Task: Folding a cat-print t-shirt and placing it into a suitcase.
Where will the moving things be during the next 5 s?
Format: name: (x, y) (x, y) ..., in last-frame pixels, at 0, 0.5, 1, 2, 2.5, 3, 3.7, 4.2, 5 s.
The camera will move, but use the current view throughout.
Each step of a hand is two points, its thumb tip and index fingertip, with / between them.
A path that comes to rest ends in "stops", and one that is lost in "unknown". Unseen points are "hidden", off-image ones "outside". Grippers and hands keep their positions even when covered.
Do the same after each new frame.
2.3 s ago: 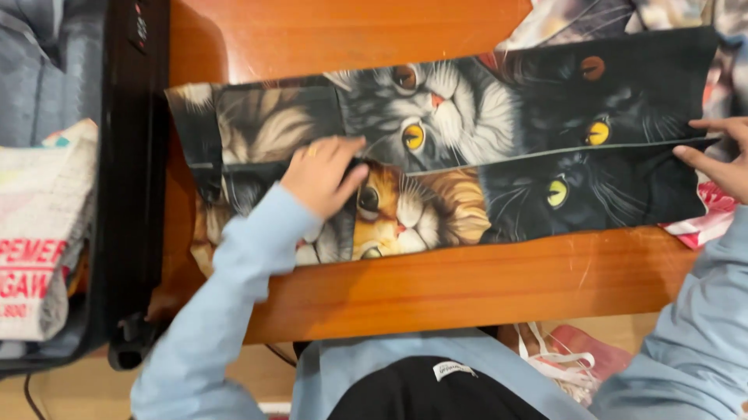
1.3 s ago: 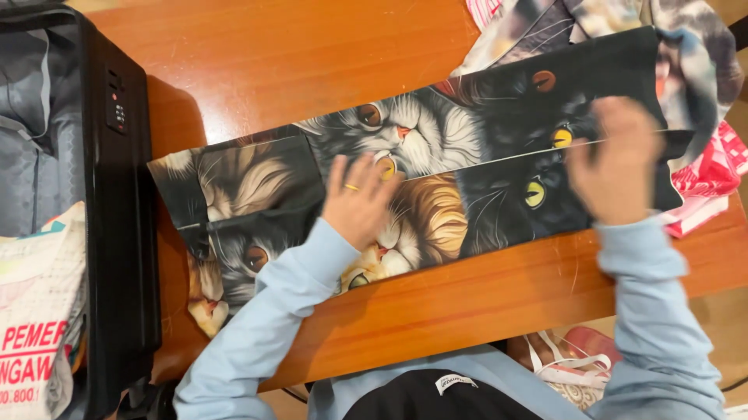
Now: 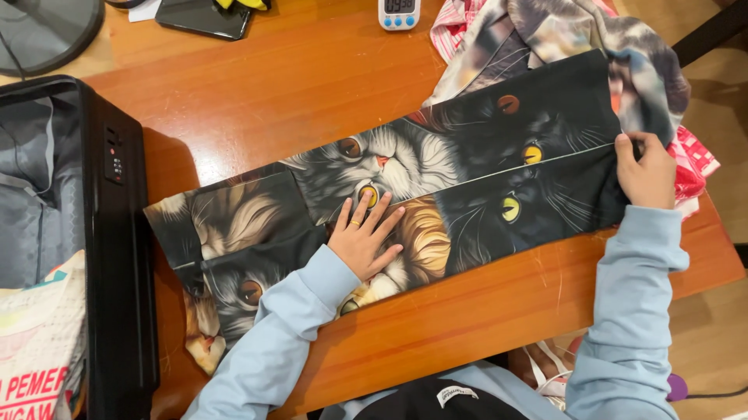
black cat-print t-shirt: (395, 201) (393, 202) (404, 190) (359, 207) (373, 222) (367, 223) (377, 229) (316, 207) (358, 238)
left hand: (399, 249)/(401, 209) (397, 249)/(401, 209) (446, 234)/(425, 202) (567, 78)/(589, 49) (427, 94)/(420, 95) (416, 99)/(408, 85) (432, 111)/(419, 113) (493, 201)/(501, 154) (494, 121)/(512, 111)
right hand: (622, 138)/(632, 136) (622, 156)/(644, 160) (619, 154)/(631, 152) (615, 196)/(615, 178) (455, 261)/(460, 217) (464, 255)/(457, 231) (467, 249)/(462, 219) (468, 260)/(486, 213) (537, 227)/(560, 205)

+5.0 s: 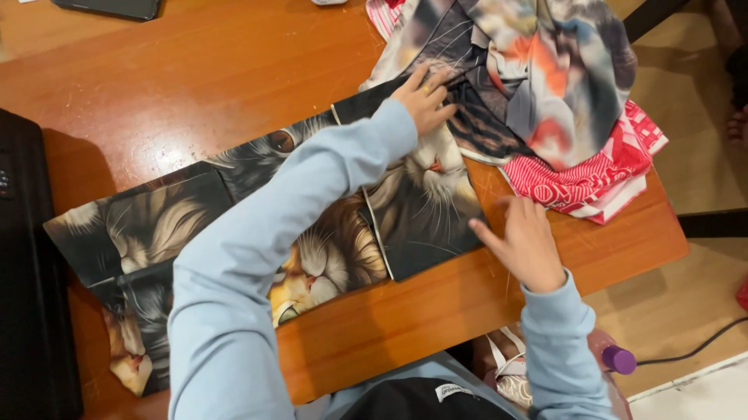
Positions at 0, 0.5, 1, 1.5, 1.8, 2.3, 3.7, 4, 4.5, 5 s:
black cat-print t-shirt: (298, 247) (364, 206) (325, 232) (323, 224) (330, 219) (326, 234) (323, 212) (328, 210) (320, 212) (322, 217)
left hand: (433, 115)/(450, 104) (446, 58)/(469, 46) (299, 154)/(315, 131) (393, 105)/(383, 92) (410, 92)/(404, 83) (407, 165)/(402, 117) (378, 317)/(404, 258) (383, 303)/(409, 265) (377, 347)/(406, 281) (364, 307)/(381, 277)
right hand: (475, 225)/(496, 201) (554, 211)/(570, 214) (358, 318)/(349, 280) (430, 277)/(410, 226) (440, 272)/(417, 231) (447, 284)/(429, 246) (427, 102)/(422, 88) (393, 141)/(392, 100) (428, 144)/(437, 136) (451, 200)/(463, 202)

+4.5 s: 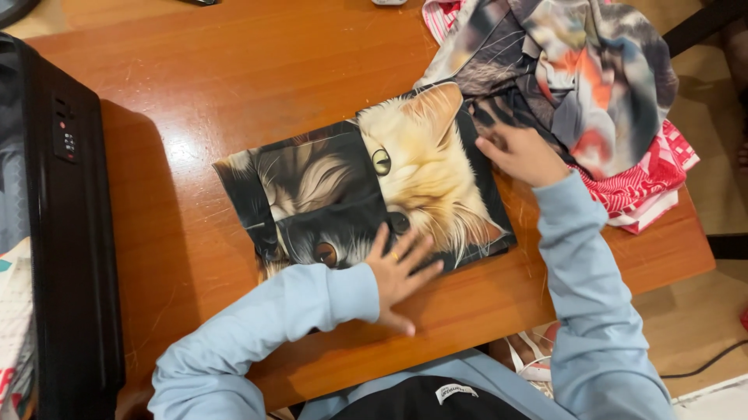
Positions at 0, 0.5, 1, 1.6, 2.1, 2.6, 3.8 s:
black cat-print t-shirt: (365, 196) (367, 201) (398, 196) (412, 190) (452, 157) (455, 147) (450, 176)
left hand: (412, 333)/(445, 272) (411, 289)/(426, 263) (455, 143)/(470, 122) (438, 91)/(425, 71) (434, 77)/(411, 34) (435, 49)/outside (355, 305)/(362, 287)
right hand: (479, 139)/(487, 132) (493, 197)/(504, 201) (495, 143)/(501, 119) (527, 187)/(527, 148) (586, 99)/(607, 80) (609, 105)/(627, 83) (451, 321)/(451, 307)

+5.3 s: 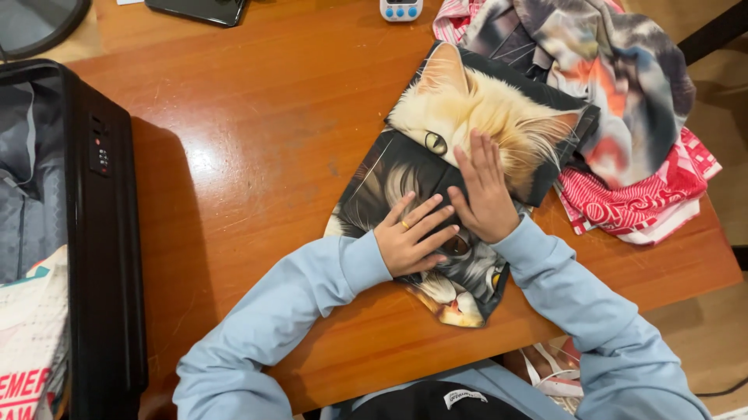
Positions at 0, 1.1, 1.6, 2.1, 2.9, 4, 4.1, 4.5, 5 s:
black cat-print t-shirt: (450, 173) (453, 180) (453, 180) (453, 180) (456, 187) (422, 218) (409, 206) (398, 183) (400, 185)
left hand: (444, 256)/(452, 224) (426, 214)/(436, 208) (459, 262)/(457, 238) (457, 259)/(451, 248) (416, 240)/(416, 195) (407, 198)/(406, 157) (393, 184)/(390, 144) (336, 125)/(332, 113) (305, 112)/(310, 111)
right hand: (449, 191)/(454, 150) (425, 263)/(419, 252) (460, 164)/(459, 141) (452, 199)/(440, 176) (431, 291)/(427, 235) (434, 208)/(435, 157) (420, 194)/(419, 143) (466, 106)/(464, 92) (454, 106)/(460, 86)

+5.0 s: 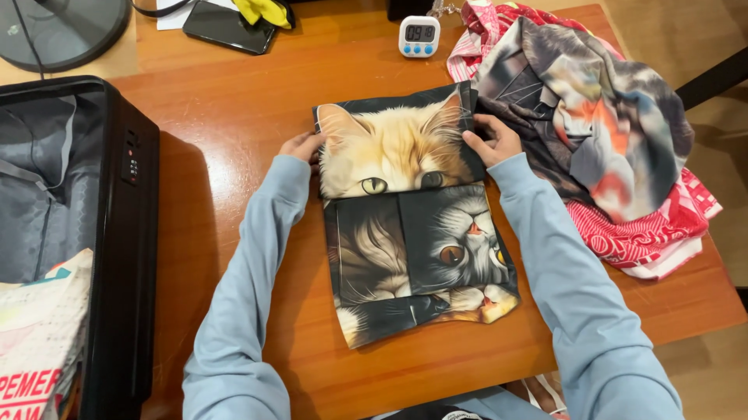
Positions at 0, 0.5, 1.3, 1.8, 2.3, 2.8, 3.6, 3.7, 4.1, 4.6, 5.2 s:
black cat-print t-shirt: (409, 210) (412, 207) (428, 229) (424, 232) (424, 226) (422, 214) (417, 238) (417, 238) (419, 230) (418, 245) (426, 256)
left hand: (322, 136)/(326, 134) (345, 149)/(345, 131) (328, 199)/(348, 183) (340, 189)/(323, 192) (334, 178)/(339, 170) (344, 196)/(337, 160) (326, 250)/(333, 241) (328, 253)/(333, 239) (327, 213)/(324, 204) (335, 277)/(312, 236) (346, 303)/(345, 275)
right hand: (466, 136)/(473, 117) (470, 134)/(469, 116) (499, 177)/(503, 146) (507, 168)/(509, 164) (498, 171)/(495, 148) (488, 183)/(499, 142) (511, 216)/(500, 210) (508, 218)/(497, 209) (506, 209)/(496, 169) (512, 264)/(500, 248) (519, 279)/(510, 268)

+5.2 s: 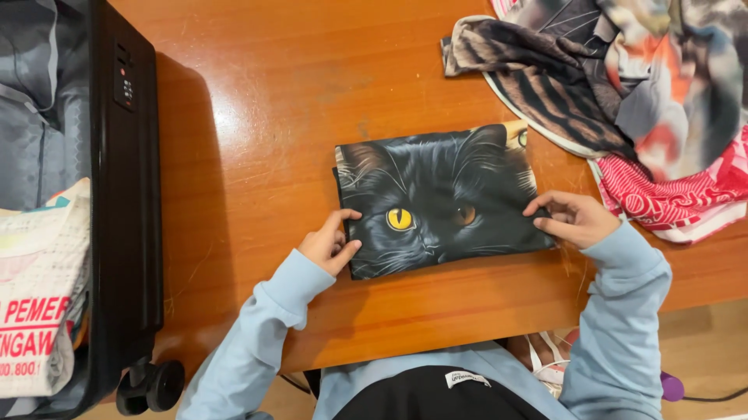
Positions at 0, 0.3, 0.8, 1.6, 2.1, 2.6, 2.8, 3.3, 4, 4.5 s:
black cat-print t-shirt: (442, 201) (443, 208) (444, 212) (448, 206) (447, 207) (438, 159) stops
left hand: (358, 244)/(357, 216) (370, 236)/(365, 205) (429, 199)/(427, 151) (379, 173)/(357, 137) (374, 163)/(361, 146) (347, 214)/(347, 205) (361, 197)/(339, 193) (380, 124)/(376, 109) (370, 120)/(365, 119) (377, 138)/(380, 129)
right hand: (537, 228)/(528, 217) (534, 195)/(545, 162) (452, 193)/(456, 148) (498, 167)/(500, 130) (512, 162)/(519, 139) (525, 212)/(519, 194) (519, 195)/(520, 170) (514, 102)/(514, 90) (511, 100)/(505, 93) (516, 104)/(506, 101)

